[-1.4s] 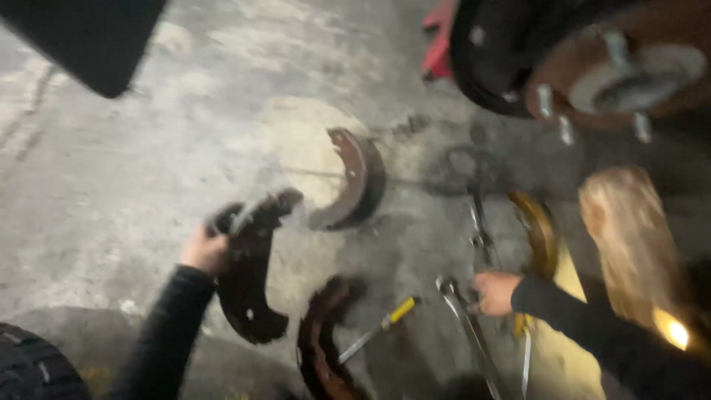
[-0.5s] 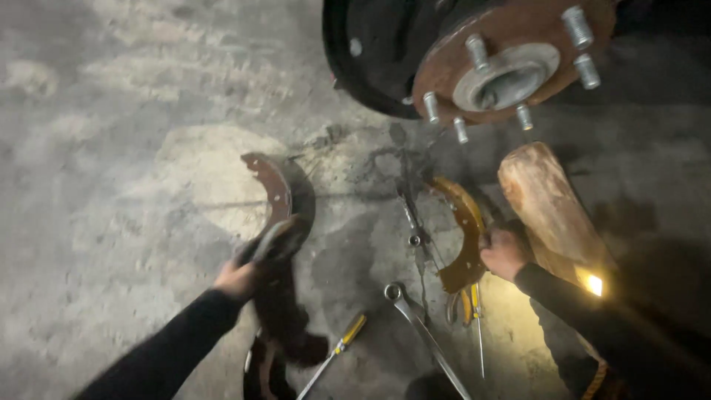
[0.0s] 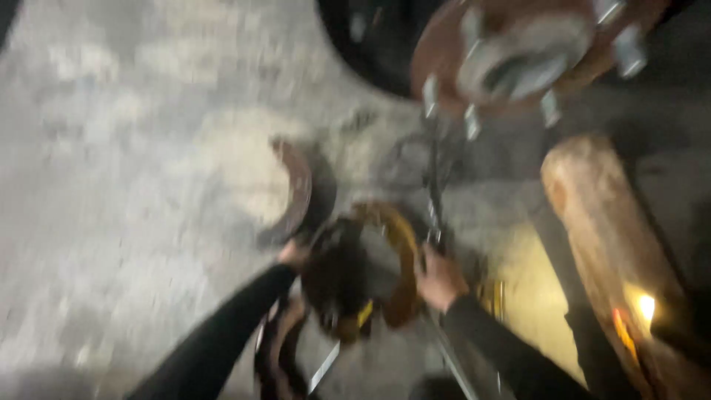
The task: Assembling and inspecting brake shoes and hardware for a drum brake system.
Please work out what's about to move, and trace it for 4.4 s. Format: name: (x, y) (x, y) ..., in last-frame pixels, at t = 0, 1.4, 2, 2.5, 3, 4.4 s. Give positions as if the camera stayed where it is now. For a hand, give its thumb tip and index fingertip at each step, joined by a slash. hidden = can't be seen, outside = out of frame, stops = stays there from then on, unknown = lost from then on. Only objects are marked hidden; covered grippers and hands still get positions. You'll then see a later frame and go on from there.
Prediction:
new brake shoe with parking brake lever: (328, 272) (326, 286) (340, 312) (331, 319) (321, 346) (344, 343)
new mustard-yellow brake shoe: (407, 256) (420, 250) stops
metal adjuster strut with spring: (434, 206) (469, 227) (419, 306) (398, 329) (393, 345) (456, 332)
left hand: (318, 252)/(318, 243) (334, 280)/(300, 237) (362, 312)/(324, 249) (355, 321)/(324, 261) (343, 322)/(351, 284) (326, 378)/(347, 322)
right hand: (416, 254)/(424, 244) (465, 245)/(477, 227) (456, 306)/(450, 261) (451, 324)/(450, 281) (450, 330)/(439, 300) (448, 382)/(419, 322)

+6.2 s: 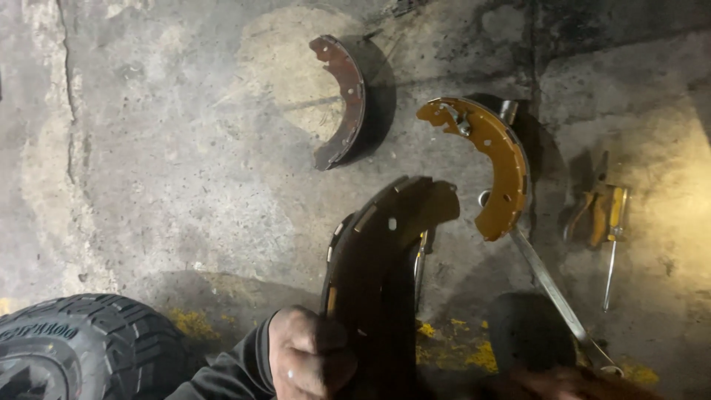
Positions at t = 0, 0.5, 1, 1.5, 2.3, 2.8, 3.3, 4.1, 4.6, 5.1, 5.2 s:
new brake shoe with parking brake lever: (367, 272) (351, 232) (326, 212) (298, 215) (287, 233) (295, 217) (309, 157) (317, 139) (300, 134) stops
new mustard-yellow brake shoe: (500, 150) (500, 150) (500, 150) (500, 150) (467, 78) (468, 114) (444, 95) (453, 86) stops
metal adjuster strut with spring: hidden (405, 269) (383, 237) (358, 250) (377, 244) (379, 233) (390, 187) (402, 176) (420, 173) stops
left hand: (343, 355)/(350, 334) (353, 282)/(352, 280) (352, 266)/(359, 246) (328, 270)/(322, 250) (336, 277)/(317, 255) (337, 270)/(325, 250) (339, 214)/(341, 201) (322, 191)/(340, 179) (409, 198)/(414, 155) (394, 178)/(412, 153) (394, 173)/(410, 150)

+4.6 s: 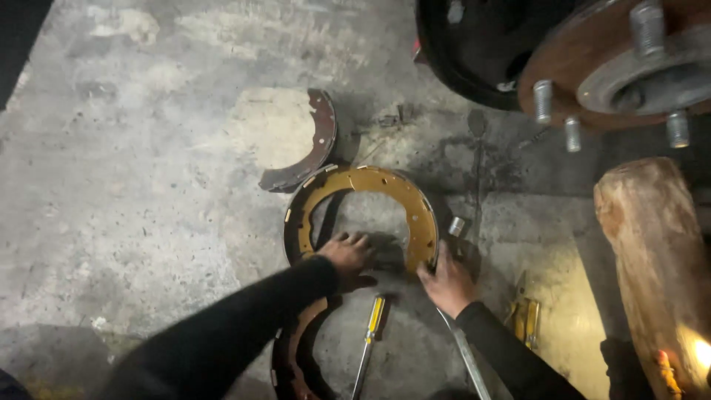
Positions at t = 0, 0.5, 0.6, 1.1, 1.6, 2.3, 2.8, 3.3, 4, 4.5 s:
new mustard-yellow brake shoe: (411, 202) (411, 202) (410, 202) (411, 211) (410, 217) (399, 223) (393, 227) (405, 220) (400, 212) (411, 220)
metal adjuster strut with spring: (378, 260) (378, 261) (374, 257) (338, 242) (315, 239) (322, 254) (318, 251) (327, 259) (344, 261) (358, 263)
left hand: (364, 282)/(372, 246) (350, 265)/(368, 245) (351, 260)/(366, 242) (342, 255)/(355, 235) (368, 246)/(372, 226) (403, 233)/(403, 230) (412, 254)/(415, 249) (403, 267)/(407, 257) (413, 241)/(420, 243) (333, 275)/(354, 251)
right hand: (421, 265)/(444, 240) (419, 265)/(442, 240) (419, 266)/(442, 240) (457, 246)/(444, 254) (454, 248)/(441, 266) (450, 263)/(438, 280) (444, 270)/(432, 291) (429, 271)/(442, 242) (442, 249)/(441, 239) (430, 265)/(459, 244)

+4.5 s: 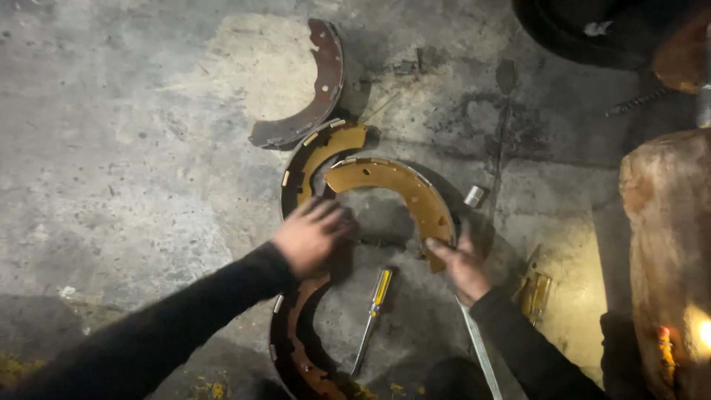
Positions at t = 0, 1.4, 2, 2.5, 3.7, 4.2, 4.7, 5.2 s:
new mustard-yellow brake shoe: (413, 191) (397, 178) (408, 182) (396, 178) (397, 180) (395, 182) (400, 191) (399, 191)
metal adjuster strut with spring: (372, 241) (372, 241) (372, 241) (350, 221) (356, 232) (344, 229) (342, 236) (373, 222)
left hand: (325, 246)/(350, 222) (302, 214)/(275, 183) (311, 239)/(292, 192) (374, 239)/(381, 209) (380, 249)/(372, 235) (387, 256)/(380, 220) (385, 238)/(375, 228) (394, 229)/(396, 216)
right hand: (431, 241)/(463, 219) (396, 248)/(386, 218) (415, 250)/(410, 220) (430, 229)/(447, 211) (405, 236)/(404, 224) (414, 240)/(403, 216) (430, 230)/(431, 207) (429, 235)/(435, 227)

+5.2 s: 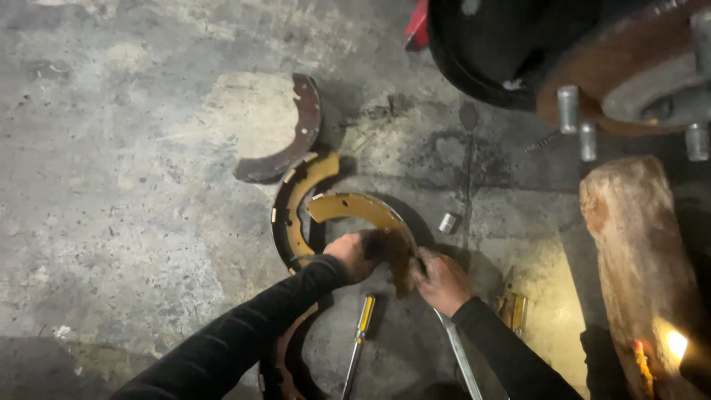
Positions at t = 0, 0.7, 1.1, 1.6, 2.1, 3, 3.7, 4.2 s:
new brake shoe with parking brake lever: (289, 203) (289, 203) (289, 203) (289, 203) (295, 207) (281, 218) (265, 220) (271, 216)
new mustard-yellow brake shoe: (383, 222) (373, 214) (374, 213) (378, 212) (383, 206) (381, 228) stops
metal adjuster strut with spring: (355, 251) hidden hidden (367, 259) (344, 258) (298, 296) (288, 288) (314, 272)
left hand: (380, 259)/(382, 246) (390, 247)/(380, 233) (389, 256)/(377, 238) (367, 257)/(370, 249) (301, 259)/(261, 230) (287, 262)/(296, 259) (271, 254)/(278, 251) (272, 257)/(285, 252)
right hand: (413, 263)/(418, 256) (406, 266)/(411, 251) (404, 261)/(415, 232) (389, 277)/(391, 246) (387, 273)/(389, 253) (331, 311)/(336, 310) (350, 306)/(351, 304) (371, 278)/(377, 263)

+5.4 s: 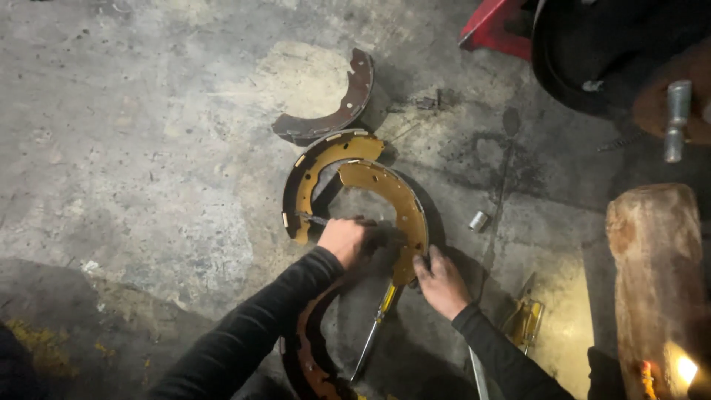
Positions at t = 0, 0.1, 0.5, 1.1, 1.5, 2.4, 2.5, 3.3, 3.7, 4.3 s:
new mustard-yellow brake shoe: (402, 203) (404, 202) (399, 198) (431, 180) (420, 183) stops
left hand: (367, 250)/(370, 235) (370, 250)/(377, 236) (372, 249)/(385, 234) (378, 249)/(387, 232) (375, 242)/(385, 226) (375, 243)/(388, 214) (376, 240)/(382, 217) (379, 241)/(384, 225) (390, 241)/(389, 225) (380, 244)/(384, 219)
right hand: (417, 258)/(428, 253) (420, 256)/(432, 249) (406, 254)/(422, 245) (420, 247)/(448, 241) (415, 242)/(426, 218) (418, 247)/(415, 232) (417, 246)/(414, 231) (412, 242)/(409, 227) (404, 243)/(405, 229) (406, 240)/(409, 224)

